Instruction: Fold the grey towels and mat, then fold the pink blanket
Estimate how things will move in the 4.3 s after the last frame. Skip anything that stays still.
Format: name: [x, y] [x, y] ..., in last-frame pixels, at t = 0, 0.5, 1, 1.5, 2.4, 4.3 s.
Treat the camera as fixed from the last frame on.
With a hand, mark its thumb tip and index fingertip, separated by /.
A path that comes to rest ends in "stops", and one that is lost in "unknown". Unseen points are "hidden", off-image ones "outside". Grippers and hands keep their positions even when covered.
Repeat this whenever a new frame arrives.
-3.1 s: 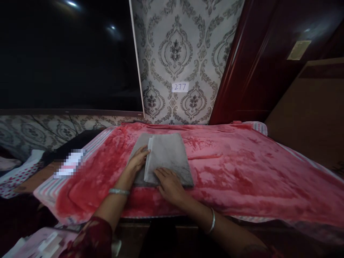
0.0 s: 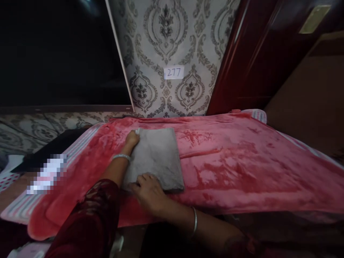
left hand: [140, 135]/[138, 133] [166, 157]/[170, 148] [180, 205]/[182, 201] [174, 203]/[178, 207] [168, 206]/[171, 204] [214, 201]/[220, 195]
right hand: [134, 191]/[131, 188] [190, 174]/[183, 170] [222, 201]/[217, 190] [221, 193]/[220, 198] [267, 191]/[264, 193] unknown

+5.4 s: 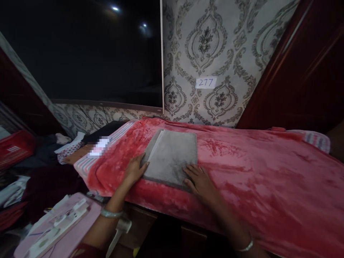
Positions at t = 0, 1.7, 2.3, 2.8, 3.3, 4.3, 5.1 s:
folded grey towel: [171, 157] [195, 160] [197, 161] [197, 161] [197, 164] stops
left hand: [148, 162]/[146, 154] [169, 145]/[165, 148] [171, 142]/[169, 140] [170, 153]/[166, 145] [169, 154]/[167, 145] [183, 145]/[179, 139] [181, 146]/[180, 141]

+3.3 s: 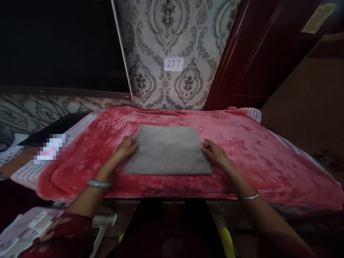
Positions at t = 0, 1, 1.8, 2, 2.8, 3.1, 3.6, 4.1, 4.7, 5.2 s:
left hand: [141, 144]/[139, 136] [156, 134]/[152, 128] [153, 135]/[153, 130] [154, 135]/[153, 130] [152, 148]/[153, 141] [153, 151]/[153, 142] [149, 152]/[151, 144] [142, 166]/[144, 154] [150, 144]/[151, 137] unknown
right hand: [199, 148]/[200, 138] [173, 139]/[173, 132] [156, 134]/[154, 130] [161, 134]/[163, 129] [156, 151]/[155, 141] [172, 157]/[175, 146] [192, 160]/[193, 147] [153, 170]/[156, 155] [161, 147]/[158, 138] [185, 143]/[189, 134]

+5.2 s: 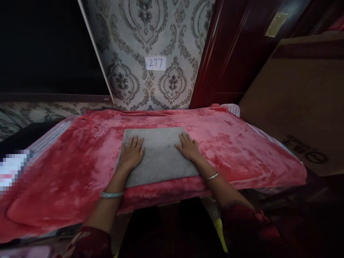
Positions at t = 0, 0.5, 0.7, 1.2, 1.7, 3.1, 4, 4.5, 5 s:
folded grey towel: [158, 154] [156, 154] [154, 156] [157, 155] [159, 154] [164, 157] [184, 190] [183, 186] [186, 185]
right hand: [175, 144]/[179, 135] [158, 135]/[157, 128] [158, 134]/[160, 130] [181, 130]/[184, 126] [186, 136]/[186, 136] [200, 159]/[191, 156] [211, 190]/[205, 187] [220, 191]/[212, 190] [218, 184]/[210, 179]

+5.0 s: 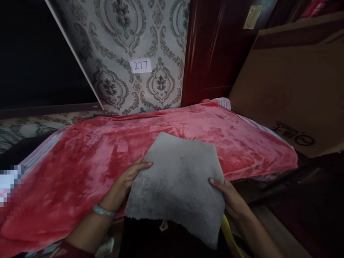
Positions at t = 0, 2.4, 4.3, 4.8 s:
folded grey towel: [179, 183] outside hidden hidden

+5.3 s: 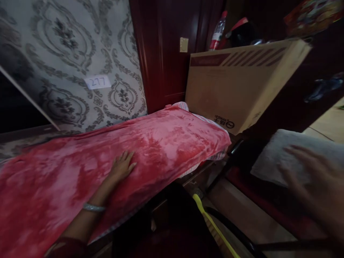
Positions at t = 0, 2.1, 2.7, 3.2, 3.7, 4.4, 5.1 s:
left hand: [134, 162]/[133, 152] outside outside [54, 169]/[52, 164] [86, 155]/[81, 153] [130, 145]/[129, 141] [130, 147]/[129, 143]

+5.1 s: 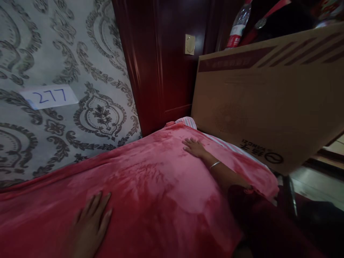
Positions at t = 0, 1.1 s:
left hand: [107, 211]/[109, 194] [108, 224]/[110, 199]
right hand: [184, 146]/[183, 141] [180, 133]/[180, 130]

